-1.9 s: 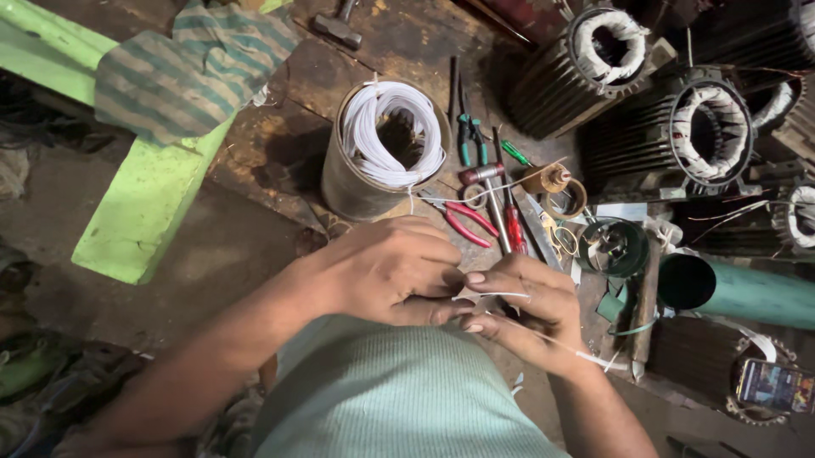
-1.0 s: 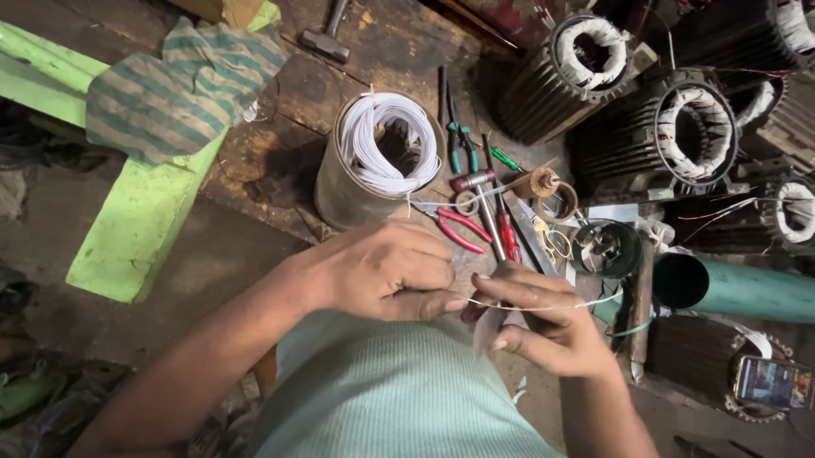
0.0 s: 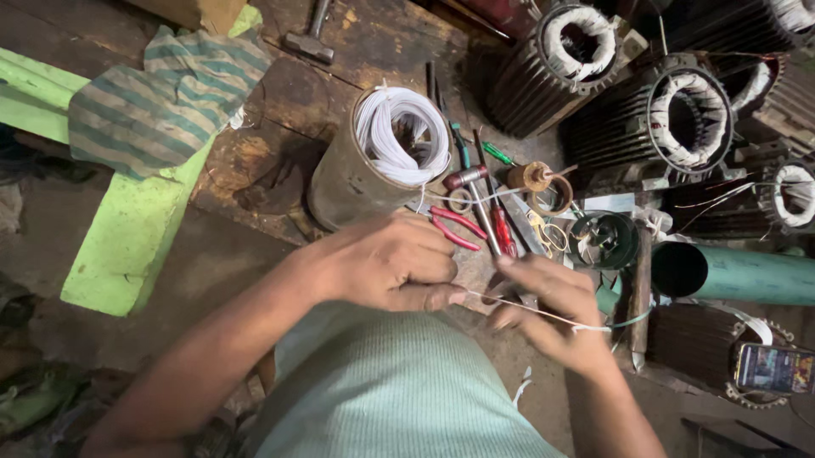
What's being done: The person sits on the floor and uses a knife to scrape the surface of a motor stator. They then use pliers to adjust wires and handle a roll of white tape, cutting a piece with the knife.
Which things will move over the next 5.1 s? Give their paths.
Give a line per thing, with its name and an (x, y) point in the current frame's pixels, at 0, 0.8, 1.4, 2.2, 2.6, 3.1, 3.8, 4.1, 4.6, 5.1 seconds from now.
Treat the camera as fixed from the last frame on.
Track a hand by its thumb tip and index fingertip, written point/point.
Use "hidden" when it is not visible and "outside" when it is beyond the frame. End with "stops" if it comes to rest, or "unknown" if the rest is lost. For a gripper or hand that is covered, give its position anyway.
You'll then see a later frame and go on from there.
flat steel knife blade: (497, 290) (591, 284) (502, 283) (494, 267) hidden hidden (502, 280) (495, 287) (482, 300) hidden
white insulated lead wire: (471, 294) (472, 288) (478, 273) (468, 255) (465, 256) (473, 265) (466, 260) (471, 258) (465, 267) (441, 276)
left hand: (455, 307)/(431, 284) (459, 297)/(422, 275) (456, 275)/(442, 272) (440, 264)/(433, 259) (449, 256)/(434, 254) (460, 280)/(436, 265) (458, 288)/(443, 270) (458, 273)/(427, 255) (456, 280)/(430, 265) (432, 286)/(422, 277)
right hand: (507, 306)/(503, 259) (591, 314)/(583, 274) (502, 309)/(490, 276) (501, 288)/(489, 258) (629, 334)/(623, 286) (596, 320)/(587, 282) (511, 312)/(502, 264) (689, 352)/(658, 325) (500, 303)/(485, 274) (515, 300)/(512, 257)

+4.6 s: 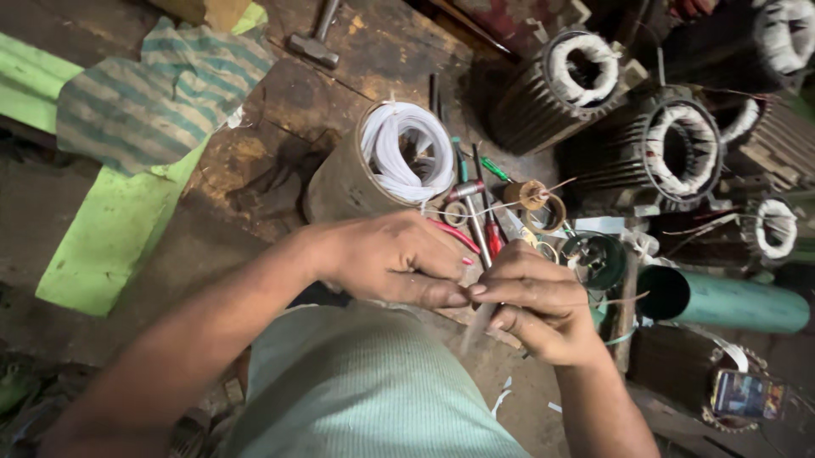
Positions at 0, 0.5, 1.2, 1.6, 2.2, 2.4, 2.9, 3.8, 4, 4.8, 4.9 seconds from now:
flat steel knife blade: (479, 324) hidden hidden (482, 283) (502, 283) (511, 303) (492, 272) hidden hidden (506, 325) (504, 326)
white insulated lead wire: (466, 293) (378, 281) (403, 267) (454, 268) (452, 281) (446, 283) (456, 278) (295, 187) (420, 193) (401, 214) (403, 209)
left hand: (457, 306)/(430, 287) (430, 307)/(419, 297) (430, 290)/(394, 273) (456, 305)/(432, 290) (453, 293)/(445, 290) (451, 290)/(437, 285) (458, 309)/(439, 290) (200, 211)/(215, 195) (396, 297)/(405, 282) (470, 330)/(465, 310) (466, 317)/(457, 301)
right hand: (497, 329)/(483, 298) (511, 325)/(512, 284) (536, 360)/(528, 325) (481, 312)/(465, 271) (507, 324)/(491, 284) (533, 330)/(532, 300) (477, 304)/(493, 250) (565, 282)/(584, 245) (542, 300)/(555, 260) (513, 357)/(512, 321) (606, 384)/(581, 363)

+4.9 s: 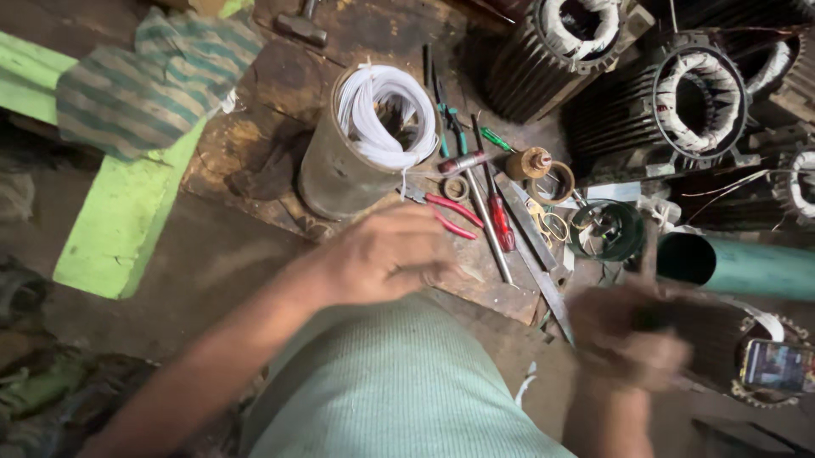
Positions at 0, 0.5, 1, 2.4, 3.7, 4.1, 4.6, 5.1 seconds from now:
metal stator with white wire windings: (369, 137) (369, 137) (369, 137) (369, 137) (369, 137) (369, 137) (383, 135) (273, 198)
flat steel knife blade: (495, 291) (478, 291) hidden hidden hidden (444, 235) (450, 242) (456, 248)
white insulated lead wire: (405, 188) (398, 182) (397, 183) (395, 192) (369, 215) stops
left hand: (448, 280)/(439, 264) (444, 277)/(431, 259) (438, 280)/(429, 262) (415, 268)/(419, 257) outside (315, 119)/(323, 89) (382, 135)/(382, 126) (248, 91)/(271, 92)
right hand: (601, 344)/(576, 325) (490, 308)/(476, 262) (640, 312)/(614, 297) (541, 325)/(534, 294) (460, 209)/(467, 185) (434, 248)/(461, 214) (375, 206)/(466, 125) (289, 275)/(264, 239)

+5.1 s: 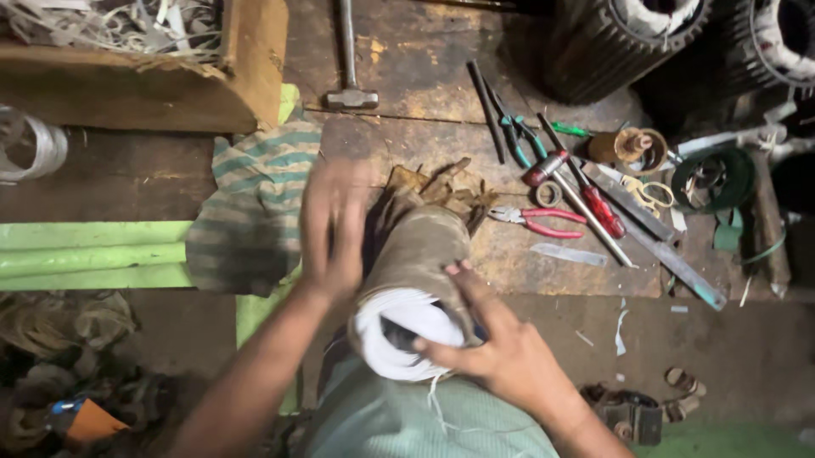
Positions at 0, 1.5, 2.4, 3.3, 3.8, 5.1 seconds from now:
metal stator with white wire windings: (414, 293) (465, 234) (520, 242) (520, 242) (520, 230) (454, 286)
white insulated lead wire: (437, 407) (437, 407) (513, 293) (537, 280) (529, 283) hidden
dirty brown rag: (436, 193) (436, 193) (436, 193) (436, 193) hidden (414, 181)
left hand: (370, 210)/(382, 197) (441, 253)/(425, 186) (584, 366)/(581, 357) (591, 318)/(586, 304) (543, 310)/(519, 273) (481, 327)/(443, 310)
right hand: (454, 359)/(430, 341) (482, 291)/(492, 239) (623, 259)/(634, 252) (604, 307)/(593, 296) (510, 255)/(511, 200) (445, 171)/(428, 167)

